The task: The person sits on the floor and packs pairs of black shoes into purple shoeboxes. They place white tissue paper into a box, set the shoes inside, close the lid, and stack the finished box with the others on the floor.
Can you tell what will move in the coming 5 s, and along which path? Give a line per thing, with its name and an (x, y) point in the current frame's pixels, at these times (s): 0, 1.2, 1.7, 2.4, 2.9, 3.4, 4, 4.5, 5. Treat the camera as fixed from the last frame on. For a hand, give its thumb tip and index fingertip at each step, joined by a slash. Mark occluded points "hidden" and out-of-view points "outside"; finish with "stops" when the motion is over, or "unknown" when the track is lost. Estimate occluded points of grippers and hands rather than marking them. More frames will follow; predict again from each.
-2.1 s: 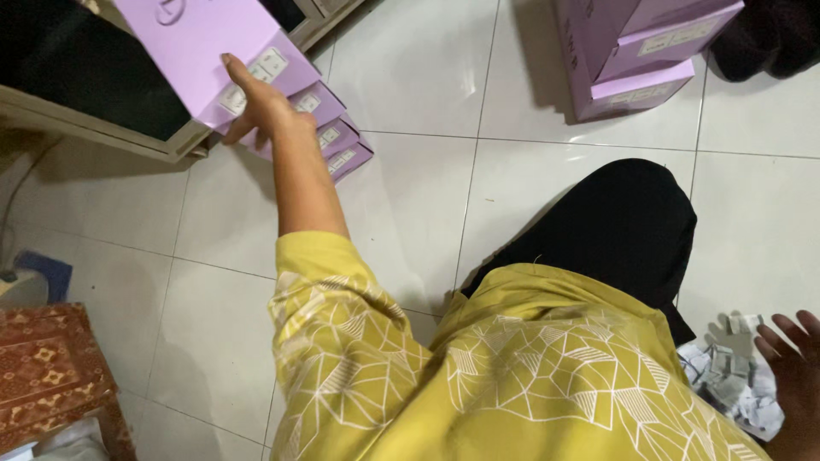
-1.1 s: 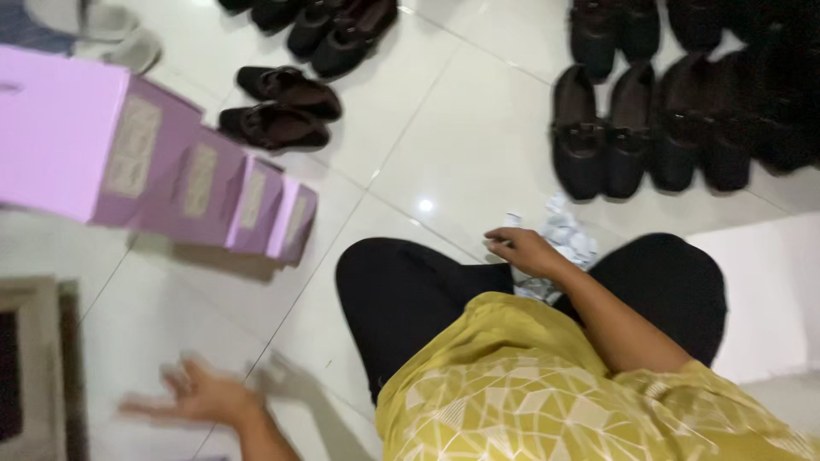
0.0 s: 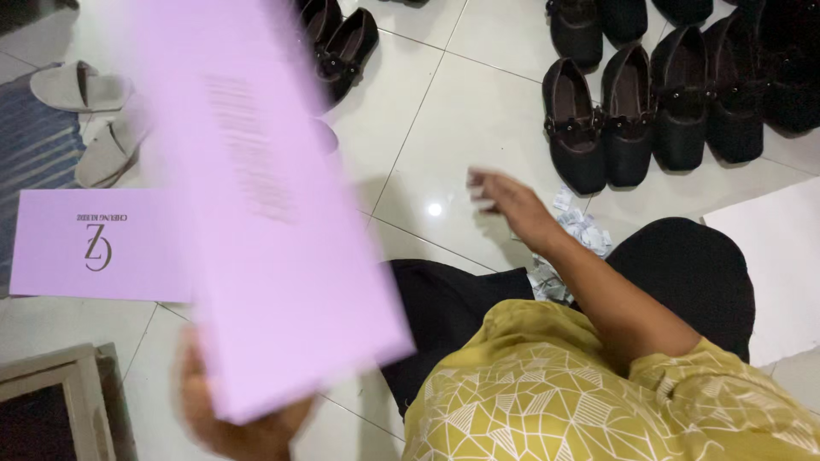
purple shoebox: (263, 211) (465, 213) (398, 123) (436, 150) (429, 143) (439, 139) (408, 140) (459, 181) (455, 156)
white tissue paper sheet: (775, 262) (775, 262) (775, 262) (775, 262) (813, 269) (707, 194) (480, 114) (435, 103) (435, 81)
left hand: (309, 370)/(240, 345) (314, 246)/(344, 226) (294, 126)/(285, 130) (448, 230)/(448, 218) (443, 234)/(441, 222) (457, 232)/(452, 204) (429, 207)/(413, 183) (423, 182)/(403, 177) (423, 201)/(412, 193)
right hand: (491, 181)/(475, 169) (665, 177)/(640, 148) (733, 260)/(744, 249) (716, 298)/(735, 282) (721, 304)/(738, 314) (649, 245)/(652, 241) (469, 124)/(454, 118) (468, 165)/(469, 114) (551, 107)/(553, 89)

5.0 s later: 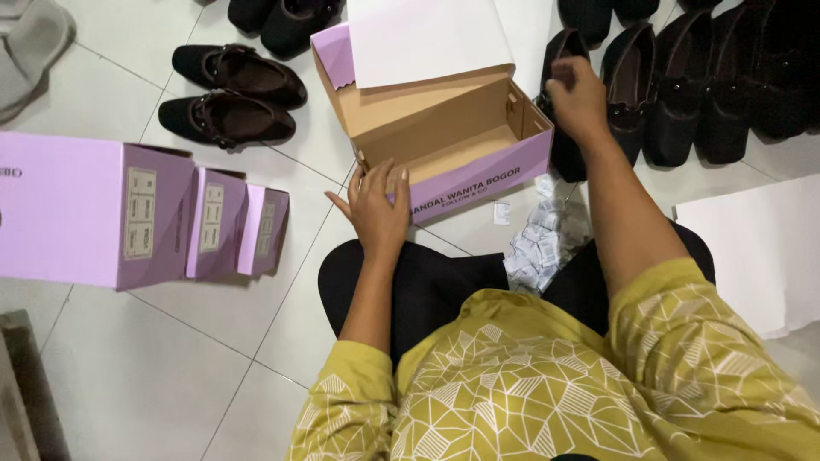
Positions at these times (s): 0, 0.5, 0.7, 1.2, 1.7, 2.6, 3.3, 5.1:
purple shoebox: (442, 128) (440, 132) (437, 137) (412, 96) stops
white tissue paper sheet: (429, 38) (433, 29) (448, 49) (488, 160) (460, 155) (446, 125) (452, 166) (481, 180)
left hand: (404, 175)/(391, 165) (407, 193)/(397, 182) (418, 193)/(406, 180) (442, 150)/(444, 162) (410, 99)/(406, 91) (466, 201)/(464, 169) (471, 220)/(456, 178) (455, 173)/(446, 179)
right hand: (547, 85)/(552, 65) (512, 63)/(507, 36) (539, 52)/(538, 55) (470, 248)/(484, 232) (504, 178)/(505, 143) (492, 184)/(486, 162) (588, 14)/outside unknown

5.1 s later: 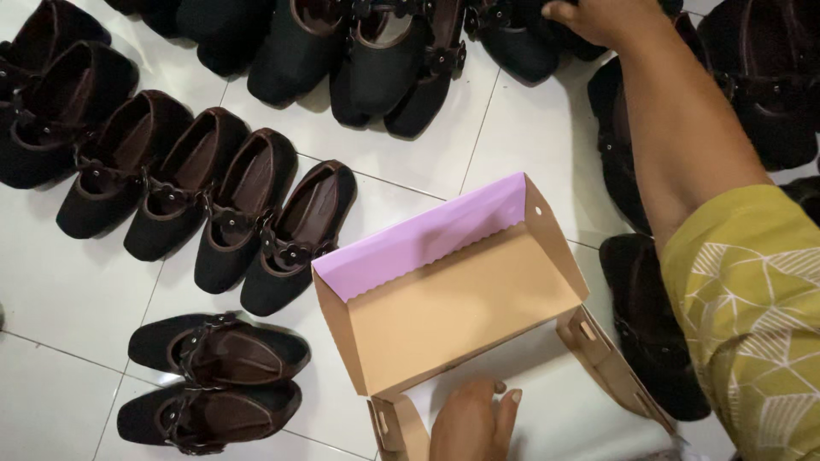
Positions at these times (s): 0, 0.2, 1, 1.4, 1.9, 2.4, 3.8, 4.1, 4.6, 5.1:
purple shoebox: (468, 327) (468, 327) (468, 327) (468, 327) (468, 327) (468, 327) (493, 361) (490, 366) (499, 377) outside
white tissue paper sheet: (551, 403) (550, 407) (510, 394) (510, 394) (510, 394) (510, 394) (523, 373) (529, 385) (523, 387) outside
black shoe with flower strap: hidden hidden (792, 321) (742, 315) outside (527, 399) (535, 435) stops
left hand: (513, 397)/(498, 392) (515, 388)/(501, 390) (512, 457)/(482, 418) outside/(488, 430) (467, 424)/(453, 396) outside/(387, 425) (457, 355)/(480, 328) (482, 357)/(482, 357) (484, 367)/(476, 365) (469, 369)/(464, 364)

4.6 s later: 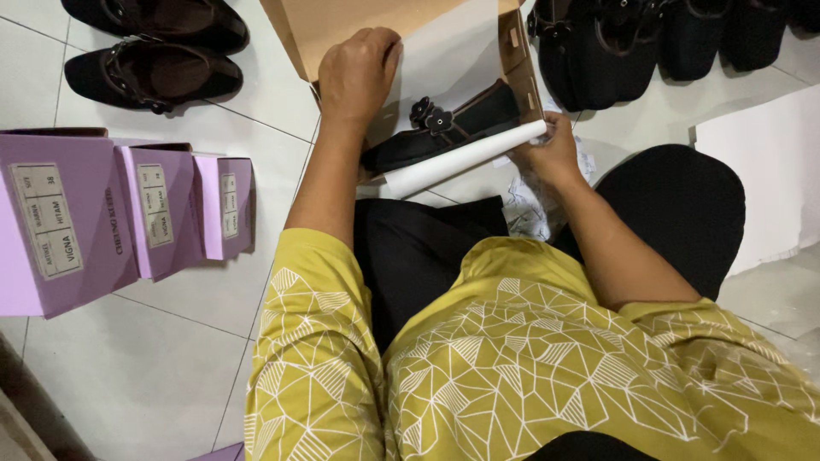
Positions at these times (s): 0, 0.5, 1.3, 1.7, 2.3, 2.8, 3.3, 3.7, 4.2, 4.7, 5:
purple shoebox: (416, 70) (413, 47) (413, 47) (413, 47) (413, 47) (413, 47) (413, 47) (413, 47) (413, 47) (413, 47) (417, 61)
white tissue paper sheet: (442, 102) (456, 138) (460, 94) (457, 91) (419, 77) (420, 119) (434, 125) stops
black shoe with flower strap: (612, 45) (612, 45) (612, 45) (632, 10) (489, 103) (416, 90) (420, 89) (424, 92) (415, 85) stops
left hand: (399, 44)/(392, 44) (387, 51)/(383, 46) (394, 50)/(391, 44) (389, 52)/(394, 40) (388, 59)/(393, 39) (391, 54)/(400, 42) (398, 63)/(404, 58) (409, 49)/(413, 51) (385, 52)/(389, 35) (380, 89)/(377, 73) outside
right hand: (509, 146)/(536, 118) (545, 141)/(551, 86) (426, 89)/(426, 63) (601, 35)/(620, 41) (526, 81)/(529, 63) (448, 92)/(428, 67) (467, 102)/(447, 55) (466, 97)/(454, 64) (472, 75)/(448, 59) (500, 180)/(507, 163) (492, 178)/(490, 171)

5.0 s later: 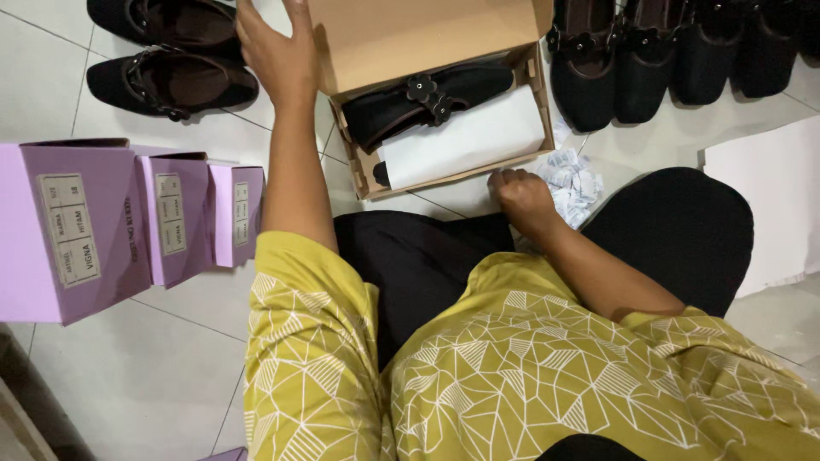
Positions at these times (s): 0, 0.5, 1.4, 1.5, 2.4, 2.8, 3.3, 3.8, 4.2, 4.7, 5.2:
purple shoebox: (429, 77) (449, 85) (466, 63) (489, 66) (262, 333) (124, 409) (154, 403) stops
purple shoebox: (70, 230) (70, 230) (70, 230) (70, 230) (70, 230) (70, 230) (70, 230) (11, 185) (198, 226) (366, 218) (276, 61)
left hand: outside (247, 41)/(282, 23) (333, 88)/(350, 93) (316, 118)/(367, 104) (313, 424)/(326, 380) (158, 424)/(206, 416) (198, 389)/(220, 440) (78, 133)/(8, 88) (264, 323)/(97, 320) (248, 333)/(224, 261) (82, 117)/(117, 101)
right hand: (499, 190)/(498, 183) (570, 119)/(578, 105) (559, 33)/(550, 5) (588, 23)/outside (336, 264)/(307, 233) (391, 238)/(360, 208) (393, 231)/(371, 213) (394, 247)/(375, 229) (433, 63)/(412, 47) (603, 72)/(533, 67) (566, 112)/(571, 69)

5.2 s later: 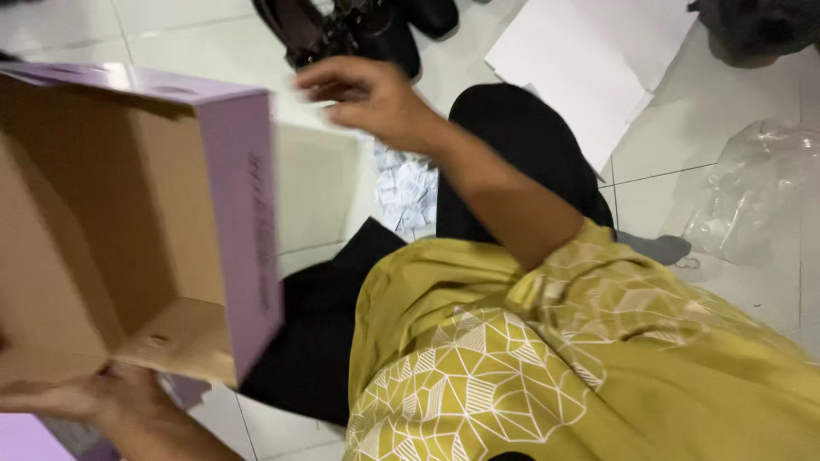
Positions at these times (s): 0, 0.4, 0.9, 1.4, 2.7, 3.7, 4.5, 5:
purple shoebox: (128, 224) (130, 185) (183, 146) (193, 124) (190, 115) stops
white tissue paper sheet: (589, 64) (589, 64) (601, 44) (586, 27) (260, 181) (267, 152) (322, 173) (346, 177)
left hand: outside/(19, 345) outside/(29, 243) (259, 225)/(230, 208) (308, 223)/(302, 204) (242, 225)/(222, 208) (264, 221)/(242, 200) (301, 224)/(267, 220) (326, 241)/(301, 229)
right hand: (337, 120)/(311, 88) (503, 95)/(524, 61) (517, 86)/(518, 79) (512, 70)/(544, 75) (425, 169)/(418, 150) (341, 131)/(321, 100) outside outside

